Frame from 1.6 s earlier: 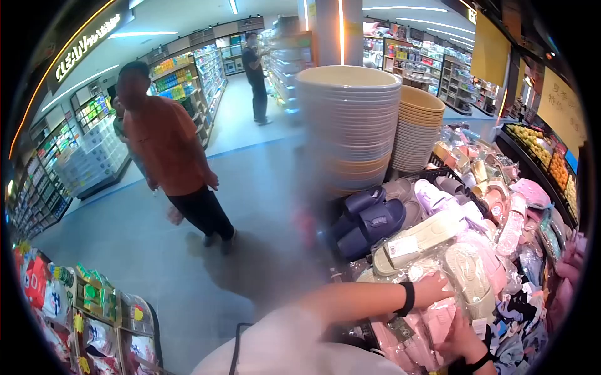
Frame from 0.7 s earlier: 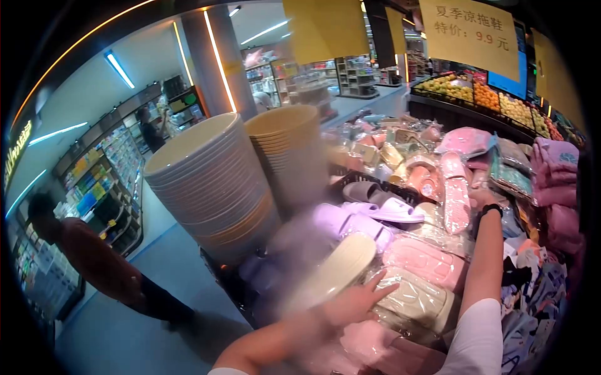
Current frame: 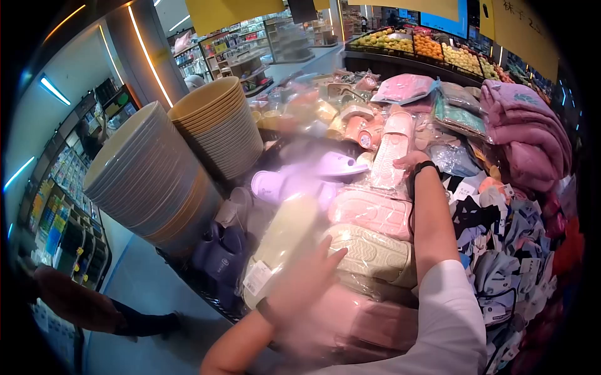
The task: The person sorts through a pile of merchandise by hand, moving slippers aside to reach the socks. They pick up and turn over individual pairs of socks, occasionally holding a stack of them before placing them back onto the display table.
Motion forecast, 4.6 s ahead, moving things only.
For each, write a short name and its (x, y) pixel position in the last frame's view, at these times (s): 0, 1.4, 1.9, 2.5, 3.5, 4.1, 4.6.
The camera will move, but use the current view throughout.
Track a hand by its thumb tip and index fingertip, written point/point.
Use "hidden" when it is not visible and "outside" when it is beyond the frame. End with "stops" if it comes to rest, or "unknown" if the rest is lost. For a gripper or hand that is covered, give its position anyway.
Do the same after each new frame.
pink slippers in clear plastic bag: (362, 317) (332, 360) (403, 207) (399, 183) (405, 192) stops
pale pink wrapped slippers: (393, 152) (371, 214) hidden hidden hidden hidden hidden
left hand: (327, 273)/(344, 249) (269, 331)/(278, 318) (327, 203)/(325, 177) (372, 189)/(365, 170) outside/(324, 360) outside outside
right hand: (392, 162)/(400, 168) outside/(396, 373) (473, 231)/(479, 214) (423, 211)/(434, 189) outside outside/(413, 373) (432, 373)/(429, 359)

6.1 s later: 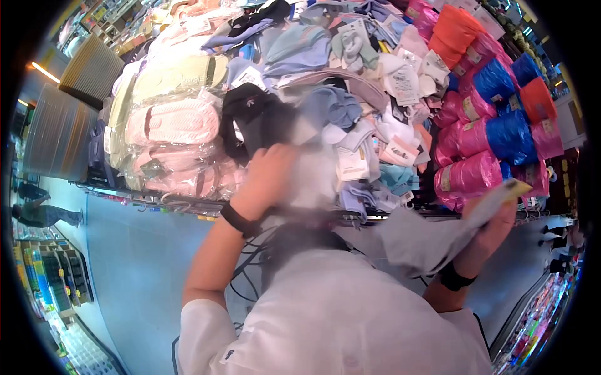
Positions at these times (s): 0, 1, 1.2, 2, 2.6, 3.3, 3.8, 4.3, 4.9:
bunch of socks with yellow label: (460, 230) (351, 208) (326, 214) (301, 165) (410, 181) (385, 277) (358, 291) (332, 251) (336, 245)
left hand: (291, 178)/(298, 154) (293, 124)/(292, 98) (288, 166)/(315, 105) (289, 211)/(285, 153) (284, 220)/(285, 209) (298, 131)/(291, 113) (298, 148)/(310, 107) (324, 228)/(345, 203) (310, 257)/(336, 235)
right hand: (489, 200)/(494, 179) (357, 204)/(341, 182) (325, 226)/(330, 195) (297, 202)/(306, 179) (481, 167)/(485, 155) (403, 284)/(418, 276) (366, 309)/(379, 296) (330, 279)/(355, 262) (324, 254)/(356, 224)

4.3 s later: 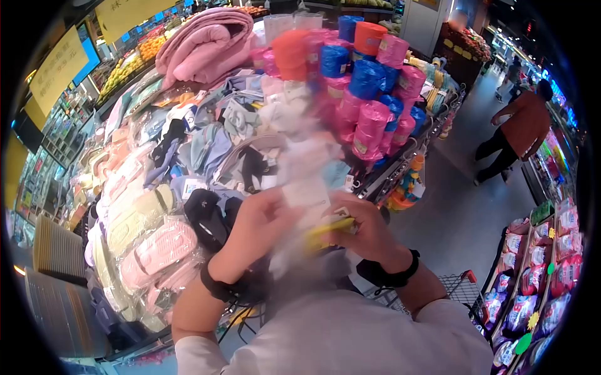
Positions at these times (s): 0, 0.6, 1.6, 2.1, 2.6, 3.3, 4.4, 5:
bunch of socks with yellow label: (319, 234) (316, 231) (386, 195) (408, 177) (380, 167) (395, 183) (380, 236) (384, 235)
left hand: (297, 216)/(296, 197) (311, 251)/(313, 224) (307, 218)/(305, 194) (307, 241)/(308, 233) (290, 209)/(288, 211) (320, 254)/(318, 255) (336, 275)/(331, 277) (338, 270)/(327, 272)
right hand: (324, 236)/(326, 215) (308, 228)/(310, 200) (379, 208)/(390, 192) (420, 164)/(421, 157) (387, 155)/(385, 144) (406, 173)/(387, 170) (381, 243)/(360, 250) (387, 242)/(364, 250)

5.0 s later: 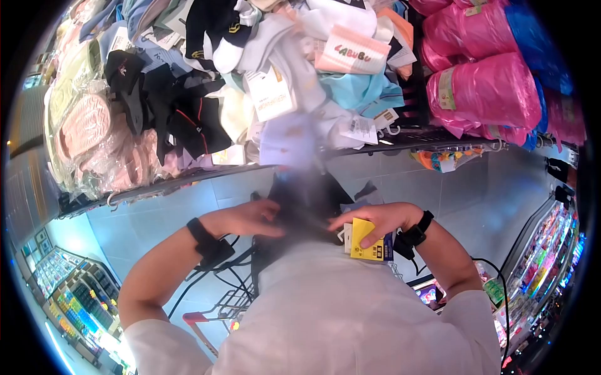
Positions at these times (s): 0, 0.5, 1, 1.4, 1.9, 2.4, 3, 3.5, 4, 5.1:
bunch of socks with yellow label: (368, 238) (367, 246) (370, 247) (364, 253) (338, 245) (358, 244) (355, 230) (323, 252) (328, 261) (314, 251)
left hand: (281, 234)/(276, 211) (290, 234)/(294, 211) (299, 244)/(295, 206) (307, 242)/(300, 200) (307, 243)/(300, 207) (313, 238)/(300, 199) (279, 210)/(283, 203) (279, 211)/(279, 205) (267, 222)/(263, 214) (267, 221)/(264, 214)
right hand: (362, 253)/(330, 233) (359, 259)/(332, 234) (356, 257)/(332, 218) (347, 266)/(333, 235) (318, 253)/(300, 209) (345, 258)/(312, 231) (342, 250)/(303, 212) (307, 273)/(284, 241) (314, 288)/(288, 254) (293, 269)/(272, 231)

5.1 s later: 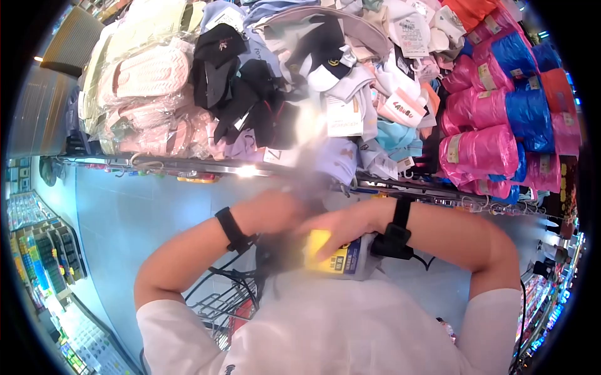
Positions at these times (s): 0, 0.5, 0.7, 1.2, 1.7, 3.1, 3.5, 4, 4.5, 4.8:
bunch of socks with yellow label: (336, 253) (348, 243) (388, 226) (441, 232) (397, 233) (374, 235) (377, 212) (375, 188) (356, 176) (359, 163)
left hand: (297, 222)/(294, 217) (307, 222)/(302, 215) (317, 226)/(312, 218) (329, 229)/(311, 221) (313, 223)/(306, 208) (235, 231)/(235, 229) (203, 183)/(202, 183) (198, 100)/(204, 98) (233, 121)/(252, 88) (217, 112)/(217, 95)
right hand: (320, 262)/(298, 233) (332, 251)/(306, 214) (375, 236)/(343, 192) (451, 226)/(441, 182) (393, 234)/(379, 209) (376, 247)/(369, 229) (385, 207)/(384, 187) (390, 170)/(385, 145) (357, 153)/(355, 134) (359, 136)/(358, 123)

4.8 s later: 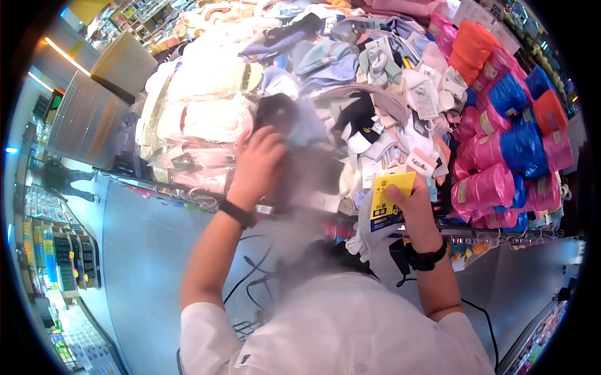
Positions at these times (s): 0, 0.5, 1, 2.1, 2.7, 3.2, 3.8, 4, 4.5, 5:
bunch of socks with yellow label: (385, 204) (321, 171) (336, 109) (356, 79) (380, 83) (400, 94) (425, 97) (440, 112) (419, 135) (426, 135)
left hand: (281, 164)/(283, 152) (293, 154)/(292, 149) (280, 84)/(277, 65) (296, 65)/(293, 51) (293, 70)/(292, 49) (313, 78)/(297, 37) (331, 108)/(298, 35) (356, 136)/(330, 19) (351, 136)/(343, 73) (389, 186)/(376, 79)
right hand: (385, 186)/(385, 177) (319, 159)/(320, 128) (336, 85)/(332, 73) (375, 50)/(350, 22) (398, 43)/(376, 14) (454, 53)/(404, 37) (468, 64)/(455, 18) (479, 97)/(447, 43) (416, 129)/(411, 80) (455, 113)/(447, 75)

